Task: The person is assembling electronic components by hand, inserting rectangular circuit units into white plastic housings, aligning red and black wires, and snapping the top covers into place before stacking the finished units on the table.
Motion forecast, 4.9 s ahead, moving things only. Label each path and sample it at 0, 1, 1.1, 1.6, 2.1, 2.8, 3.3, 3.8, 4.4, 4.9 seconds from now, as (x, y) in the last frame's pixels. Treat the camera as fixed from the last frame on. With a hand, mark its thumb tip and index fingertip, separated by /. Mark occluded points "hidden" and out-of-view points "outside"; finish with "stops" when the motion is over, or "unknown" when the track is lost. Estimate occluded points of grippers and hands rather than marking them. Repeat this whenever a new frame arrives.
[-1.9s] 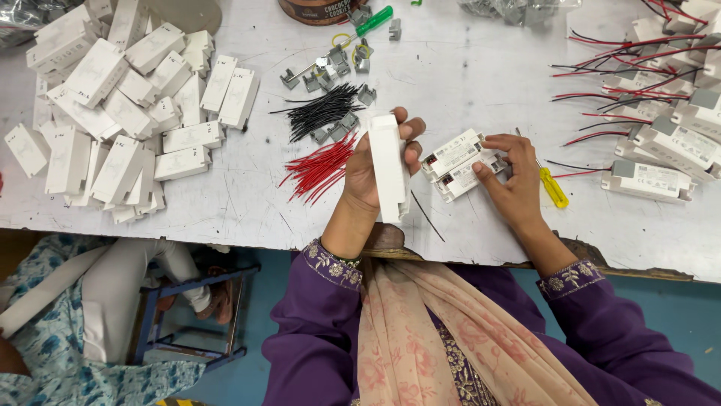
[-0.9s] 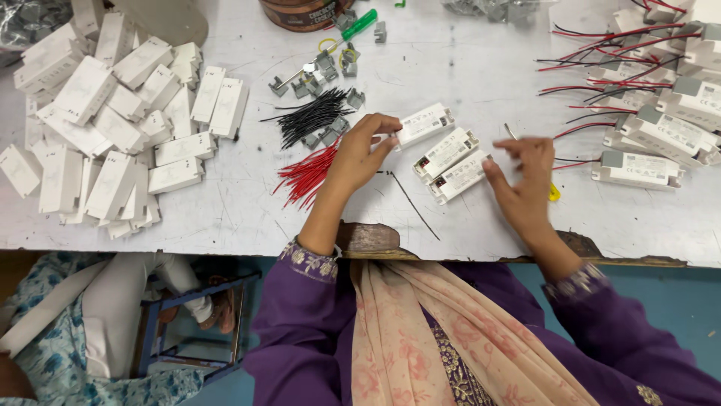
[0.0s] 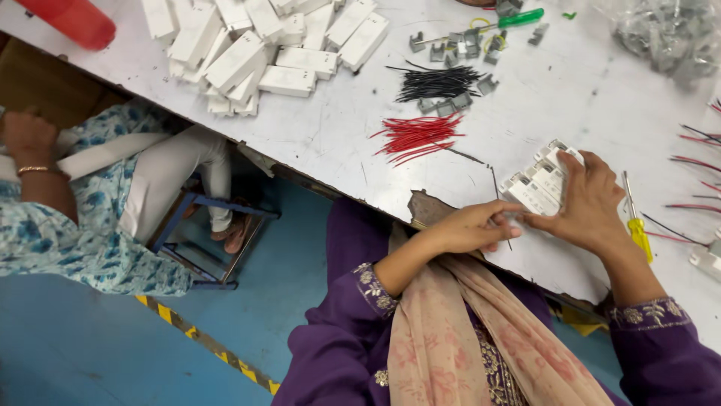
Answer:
white rectangular driver unit: (559, 159) (548, 178) stops
white rectangular driver unit: (545, 178) (567, 212) (567, 212) hidden hidden (560, 203) (527, 197) stops
white rectangular driver unit: (530, 196) (548, 234) (548, 234) hidden hidden (544, 235) (513, 227) stops
pair of white driver units: hidden (403, 44) (426, 67) (532, 187) (573, 181) (570, 136) (551, 136) stops
pair of white driver units: hidden hidden hidden hidden hidden hidden hidden hidden (178, 18) (441, 134)
left hand: (516, 232)/(521, 209) (374, 44)/(394, 35) (379, 68)/(421, 53) (484, 161)/(513, 177) (495, 149)/(532, 176) (542, 248)/(573, 218) (461, 178)/(445, 117) (251, 78)/(186, 19) (195, 15)/outside (391, 123)/(463, 116)
right hand: (527, 220)/(568, 152) (593, 245)/(630, 223) (603, 234)/(628, 219) (535, 228)/(542, 145) (561, 225)/(565, 146) (565, 166)/(592, 124) (554, 172)/(593, 126) (550, 254)/(576, 224) (559, 248)/(582, 225) (559, 239)/(590, 205)

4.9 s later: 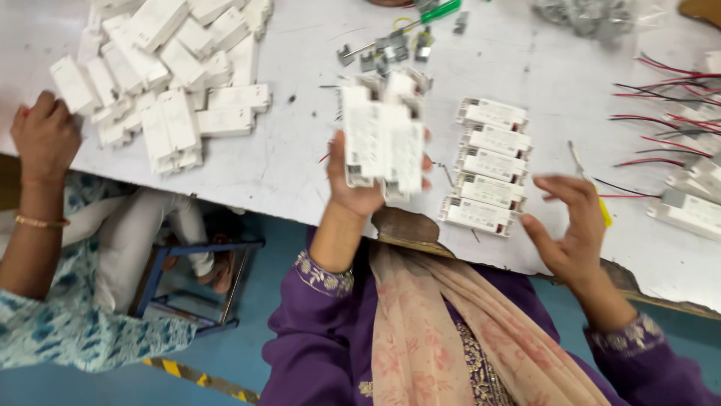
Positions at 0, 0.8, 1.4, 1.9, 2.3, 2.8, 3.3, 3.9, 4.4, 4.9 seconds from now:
white rectangular driver unit: (478, 217) (478, 217) (478, 217) (478, 217) (478, 217) (520, 179) (498, 164) stops
pair of white driver units: (383, 141) (469, 242) (475, 223) (522, 76) (504, 71) (519, 42) stops
white rectangular driver unit: (403, 92) hidden hidden (433, 215) (449, 222) (494, 184) (476, 189) (495, 194) (506, 192) (506, 192)
pair of white driver units: (232, 111) (232, 111) (232, 111) (232, 111) (232, 111) (232, 111) (232, 111) (232, 111) (252, 94) (277, 83)
left hand: (334, 138)/(404, 117) (440, 193)/(494, 226) (443, 195)/(489, 221) (412, 212)/(448, 212) (444, 228)/(447, 201) (489, 186)/(491, 166) (449, 166)/(494, 192) (344, 167)/(350, 134) (239, 125)/(259, 78) (271, 118)/(274, 60)
right hand: (519, 218)/(540, 181) (486, 279)/(452, 218) (487, 252)/(468, 205) (525, 94)/(533, 59) (521, 96)/(526, 53) (550, 144)/(560, 111) (506, 197)/(500, 157) (500, 216)/(509, 180) (504, 228)/(517, 198) (518, 227)/(528, 209)

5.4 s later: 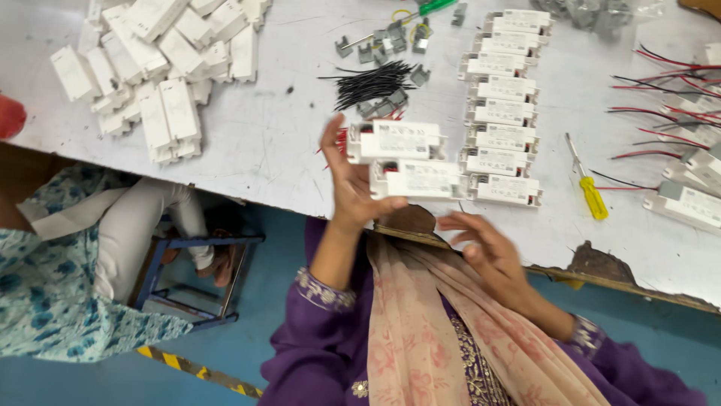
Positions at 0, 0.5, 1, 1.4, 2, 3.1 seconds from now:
white rectangular driver unit: (502, 189) (502, 189) (502, 189) (502, 189) (493, 179) (487, 184)
pair of white driver units: (406, 160) (484, 205) (513, 222) (491, 234) (488, 219) (481, 222)
left hand: (407, 199)/(340, 116) (486, 247)/(505, 254) (470, 270)/(496, 255) (442, 234)/(434, 195) (459, 194)/(451, 161) (467, 76)/(468, 62)
right hand: (469, 246)/(458, 214) (513, 204)/(484, 208) (507, 260)/(533, 186) (497, 267)/(492, 207) (547, 209)/(547, 171) (579, 99)/(554, 81)

